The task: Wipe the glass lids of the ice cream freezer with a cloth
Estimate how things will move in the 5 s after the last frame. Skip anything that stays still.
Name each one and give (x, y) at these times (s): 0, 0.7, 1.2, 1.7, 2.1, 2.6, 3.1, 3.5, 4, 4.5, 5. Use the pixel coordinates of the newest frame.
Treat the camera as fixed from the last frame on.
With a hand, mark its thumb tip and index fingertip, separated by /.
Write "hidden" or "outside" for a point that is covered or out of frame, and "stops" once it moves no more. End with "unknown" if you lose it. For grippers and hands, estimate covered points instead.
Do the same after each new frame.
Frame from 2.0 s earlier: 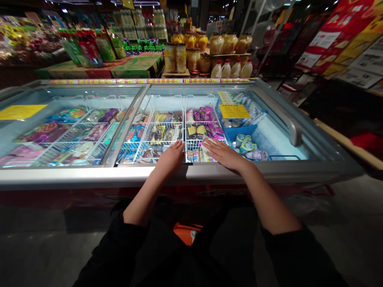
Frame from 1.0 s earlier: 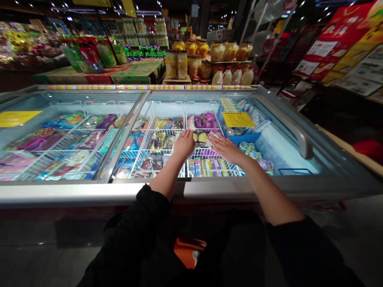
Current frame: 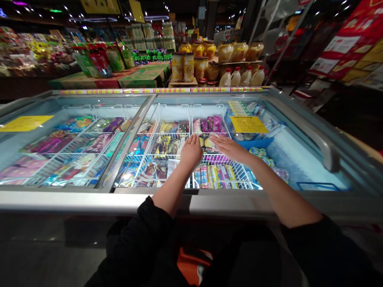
small white cloth: (214, 141) (208, 126) (213, 124) (210, 124) (214, 122) (210, 120) (208, 122) (213, 127) (208, 126) (207, 119) (209, 116)
left hand: (199, 146)/(198, 136) (199, 139)/(198, 139) (198, 134)/(197, 127) (200, 131)/(200, 123) (201, 130)/(200, 123) (201, 130)/(200, 122) (202, 131)/(200, 125) (201, 131)/(199, 124) (204, 129)/(202, 121) (202, 128)/(203, 121) (203, 129)/(200, 120)
right hand: (214, 145)/(206, 136) (208, 132)/(203, 125) (213, 130)/(207, 124) (212, 129)/(205, 123) (214, 125)/(209, 120) (211, 125)/(207, 119) (210, 127)/(205, 122) (213, 131)/(207, 125) (210, 129)/(202, 124) (208, 124)/(202, 119) (209, 119)/(204, 115)

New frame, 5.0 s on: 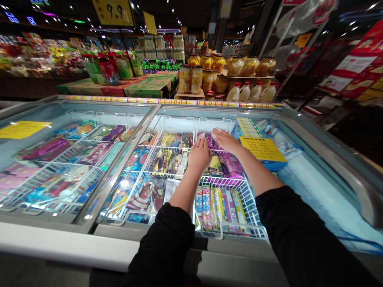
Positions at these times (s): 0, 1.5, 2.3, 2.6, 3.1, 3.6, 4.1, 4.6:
small white cloth: (216, 133) (216, 132) (216, 145) (222, 149) (219, 156) (224, 177) (230, 189) (230, 202)
left hand: (208, 149)/(206, 138) (206, 148)/(206, 139) (205, 149)/(208, 141) (207, 154)/(208, 145) (206, 159)/(207, 149) stops
right hand: (215, 137)/(211, 132) (216, 136)/(212, 130) (218, 152)/(210, 144) (224, 156)/(216, 147) (220, 165)/(211, 153) (226, 189)/(214, 174) (233, 203)/(219, 185) (235, 219)/(217, 199)

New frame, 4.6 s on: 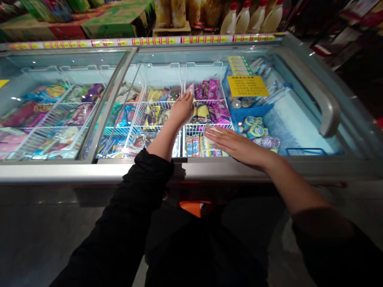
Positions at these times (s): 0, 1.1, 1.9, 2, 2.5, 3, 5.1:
small white cloth: (210, 134) (210, 94) (200, 82) (202, 82) (199, 81) (198, 76) (200, 63)
left hand: (191, 106)/(195, 93) (191, 97)/(194, 88) (192, 93)/(194, 85) (192, 93)/(194, 85) (192, 93)/(194, 85) (192, 93)/(194, 85) (195, 81)/(195, 73)
right hand: (213, 145)/(200, 134) (207, 102)/(203, 93) (200, 87)/(195, 81) (200, 86)/(196, 81) (199, 85)/(194, 80) (198, 80)/(193, 76) (196, 68)/(193, 65)

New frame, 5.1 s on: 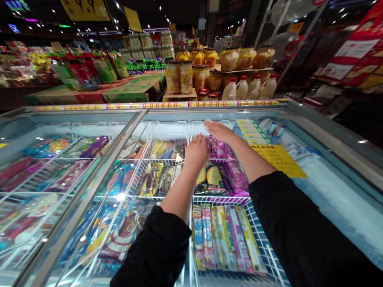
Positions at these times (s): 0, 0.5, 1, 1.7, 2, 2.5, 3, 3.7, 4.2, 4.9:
small white cloth: (208, 124) (209, 121) (212, 124) (212, 123) (211, 123) (209, 119) (214, 119) (206, 115) (207, 114) (205, 112)
left hand: (205, 146)/(204, 135) (205, 145)/(204, 136) (204, 146)/(204, 137) (203, 138)/(203, 131) (205, 135)/(204, 128) (204, 134)/(200, 126) stops
right hand: (205, 129)/(201, 125) (207, 125)/(204, 120) (211, 127)/(207, 122) (210, 125)/(207, 121) (211, 127)/(206, 122) (208, 123)/(205, 119) (213, 121)/(210, 118) (204, 118)/(201, 116) (205, 116)/(203, 113) (204, 115)/(202, 112)

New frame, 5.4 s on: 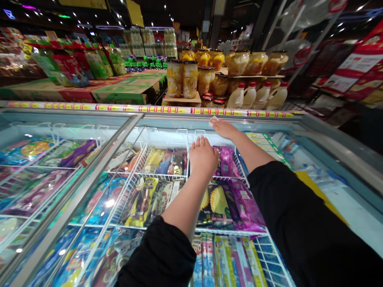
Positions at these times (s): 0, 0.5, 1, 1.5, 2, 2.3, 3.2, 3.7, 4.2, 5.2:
small white cloth: (214, 122) (217, 121) (220, 121) (221, 121) (221, 124) (219, 131) (222, 128) (221, 131) (225, 136) (231, 146)
right hand: (211, 125)/(208, 121) (214, 123)/(211, 120) (217, 125)/(215, 120) (219, 124)/(217, 120) (220, 128)/(217, 123) (221, 136)/(214, 131) (220, 132)/(216, 126) (220, 135)/(216, 129) (225, 142)/(218, 135) (231, 154)/(221, 144)

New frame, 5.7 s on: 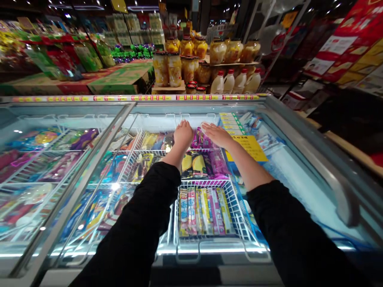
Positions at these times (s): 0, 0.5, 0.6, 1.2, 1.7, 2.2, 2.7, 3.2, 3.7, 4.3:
small white cloth: (205, 127) (207, 131) (207, 129) (207, 131) (212, 136) (210, 139) (205, 145) (204, 145) (205, 143) (207, 152)
left hand: (189, 128)/(188, 121) (192, 149)/(190, 139) (192, 149)/(190, 139) (192, 148)/(191, 138) (191, 148)/(191, 138) (191, 148)/(192, 138) (191, 148)/(192, 139) (191, 148)/(192, 138) (191, 148)/(192, 138) (192, 165)/(192, 152)
right hand: (205, 130)/(200, 124) (207, 135)/(201, 128) (207, 133)/(203, 125) (207, 135)/(203, 127) (211, 141)/(207, 132) (209, 144)/(203, 136) (207, 154)/(200, 143) (205, 153)/(199, 143) (205, 152)/(200, 141) (210, 160)/(203, 147)

